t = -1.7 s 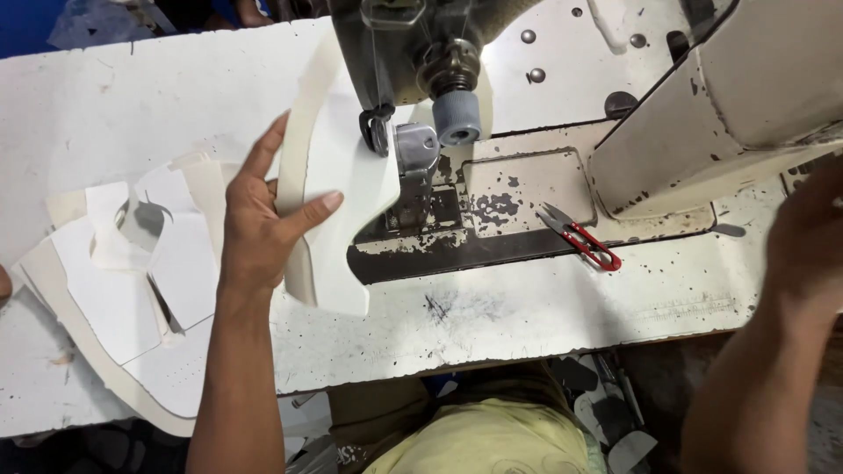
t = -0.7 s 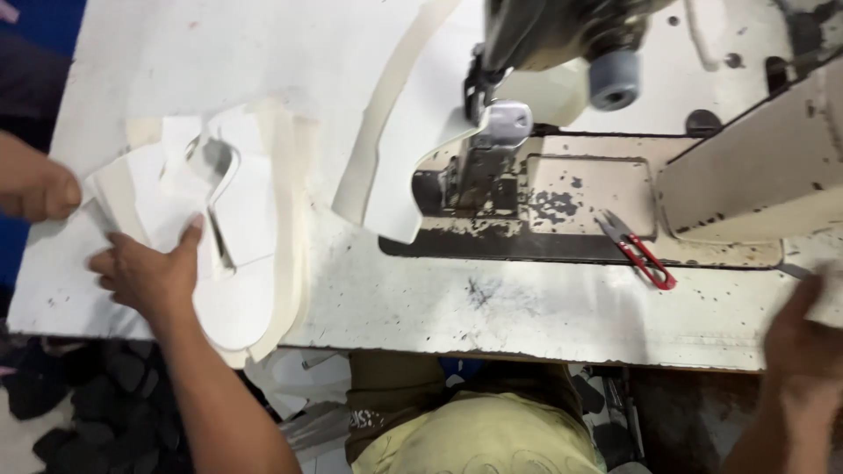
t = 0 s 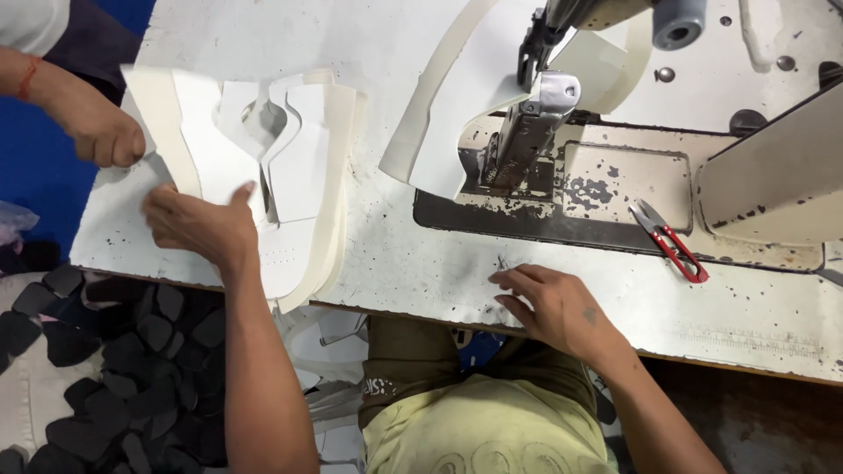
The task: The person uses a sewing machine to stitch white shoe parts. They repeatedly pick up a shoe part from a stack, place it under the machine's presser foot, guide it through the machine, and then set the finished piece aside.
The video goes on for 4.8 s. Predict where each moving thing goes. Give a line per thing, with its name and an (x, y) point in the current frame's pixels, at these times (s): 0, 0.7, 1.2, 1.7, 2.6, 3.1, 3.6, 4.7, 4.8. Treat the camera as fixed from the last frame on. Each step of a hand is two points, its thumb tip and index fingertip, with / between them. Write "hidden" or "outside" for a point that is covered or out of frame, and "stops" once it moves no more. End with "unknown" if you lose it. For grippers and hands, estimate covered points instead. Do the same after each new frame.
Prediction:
white shoe upper: (468, 86) (468, 86) (468, 86) hidden hidden outside outside stops
white shoe upper: (244, 184) (372, 362) (547, 171) (546, 140) (562, 106) (562, 106) (541, 158) (544, 120) (555, 132)
red thread snips: (669, 242) (669, 242) (669, 242) (669, 242) (648, 41) (680, 30) (746, 200) stops
left hand: (259, 194)/(179, 197) (327, 405)/(324, 362) (490, 153)/(460, 93) (487, 124)/(463, 63) outside outside (514, 230)/(472, 155) (516, 135)/(500, 94) (504, 122)/(499, 86)
right hand: (502, 298)/(494, 279) (456, 406)/(444, 368) (620, 169)/(621, 154) (615, 152)/(607, 143) (616, 71)/(640, 69) (642, 68)/(657, 70) (657, 198)/(673, 148) (608, 116)/(604, 105) (605, 138)/(597, 128)

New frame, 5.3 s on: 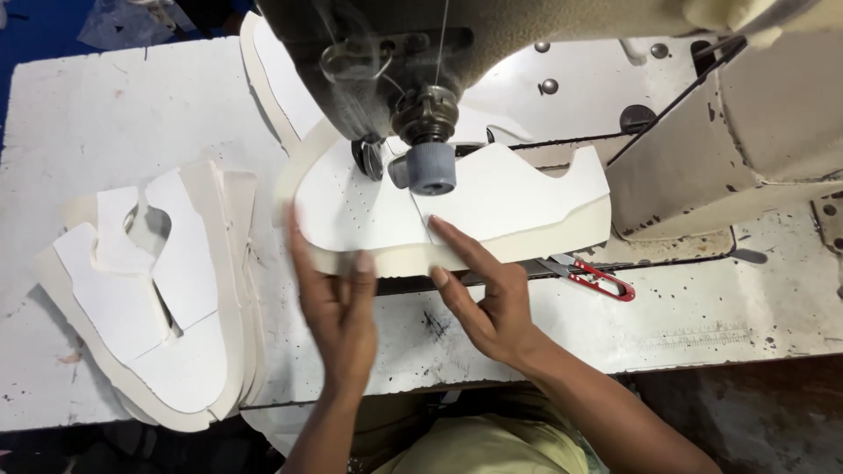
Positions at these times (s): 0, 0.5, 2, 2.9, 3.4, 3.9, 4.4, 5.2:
white shoe upper: (441, 204) (429, 214) (351, 187) (340, 148) stops
white shoe upper: (151, 296) (151, 296) (151, 296) (166, 291) (171, 294) (60, 345) (311, 431) (408, 217)
left hand: (363, 249)/(302, 208) (399, 201)/(367, 159) (354, 195)/(311, 116) (159, 274)/(53, 303) (168, 290)/(131, 310) (76, 352)/outside outside/(208, 461) (371, 220)/(330, 168)
right hand: (434, 275)/(434, 219) (464, 321)/(450, 269) outside unknown

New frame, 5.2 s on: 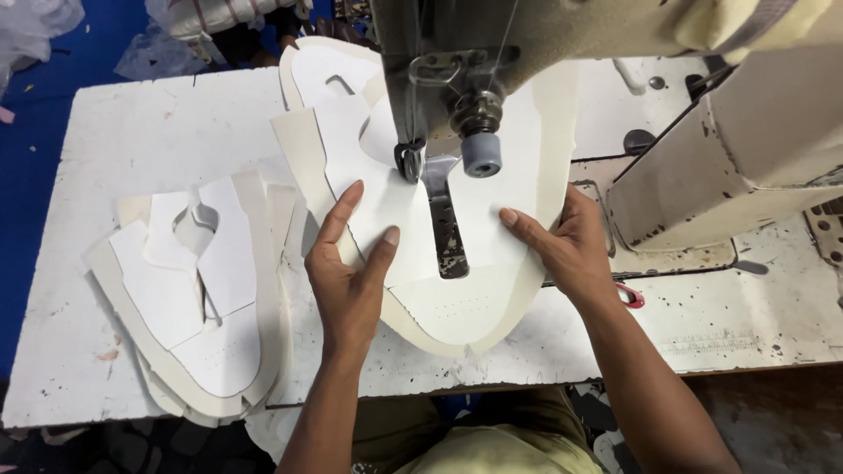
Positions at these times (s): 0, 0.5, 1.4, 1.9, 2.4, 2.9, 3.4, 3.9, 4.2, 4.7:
white shoe upper: (378, 112) (367, 102) (356, 92) (344, 36) (353, 76) hidden hidden hidden hidden hidden
red thread snips: (628, 294) (596, 284) (564, 213) (543, 167) (592, 262) (582, 265) (589, 265) (591, 256) (600, 261) (600, 261)
left hand: (399, 233)/(360, 185) (394, 216)/(358, 164) (403, 49)/(405, 37) (333, 79)/(325, 97) (311, 66)/(284, 72) (317, 131)/(307, 138) (357, 248)/(348, 228) (388, 272)/(368, 257) (390, 282)/(370, 262) (418, 270)/(372, 218)
right hand: (506, 215)/(517, 196) (582, 309)/(589, 278) (488, 140)/(493, 136) (541, 189)/(564, 176) (588, 275)/(605, 261) (583, 278)/(598, 258) (585, 279)/(601, 263) (590, 269)/(610, 256) (580, 278)/(591, 262) (520, 203)/(505, 162)

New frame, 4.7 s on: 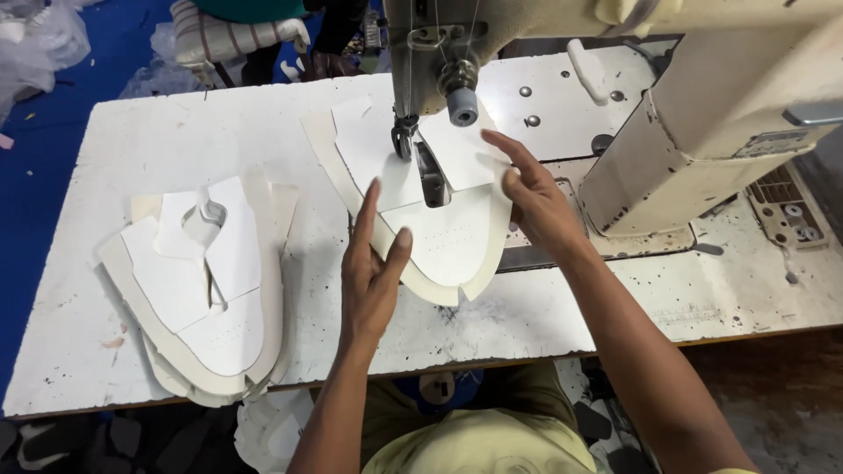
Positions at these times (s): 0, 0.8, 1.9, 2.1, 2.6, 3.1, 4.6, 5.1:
white shoe upper: (421, 198) (418, 177) (453, 167) (443, 171) (428, 174) (434, 189) (363, 170) (364, 151)
left hand: (410, 231)/(369, 185) (399, 183)/(383, 150) (365, 114)/(327, 72) (369, 205)/(322, 183) (425, 178)/(396, 153) (414, 165)/(393, 152) (372, 179)/(339, 111) (375, 154)/(350, 81)
right hand: (498, 171)/(485, 140) (461, 157)/(451, 140) (457, 187)/(447, 157) (447, 207)/(445, 167) (473, 252)/(462, 206) (466, 174)/(469, 162) (556, 109)/(557, 93) (732, 198)/(736, 188)

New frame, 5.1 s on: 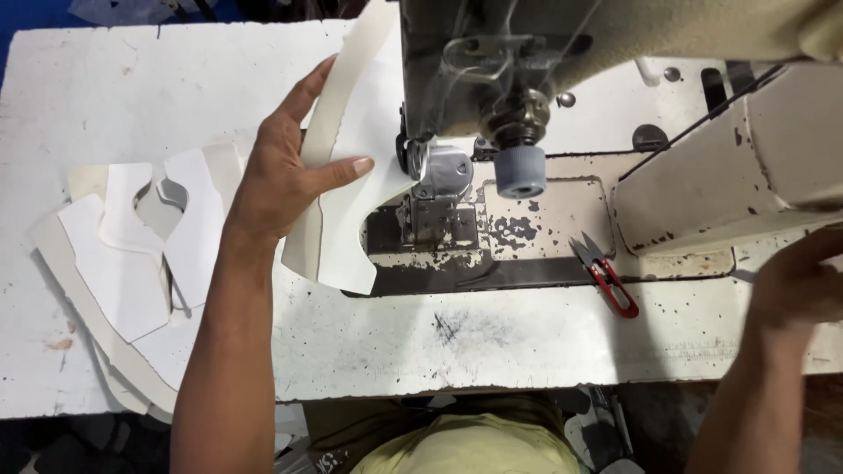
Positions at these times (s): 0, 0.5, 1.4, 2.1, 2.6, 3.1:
white shoe upper: (138, 270) (138, 270) (118, 282) (312, 469) (451, 267) (446, 253)
left hand: (370, 166)/(339, 59) (208, 183)/(142, 165) (118, 292)/(9, 302) outside (395, 264)/(355, 207) (398, 244)/(360, 190)

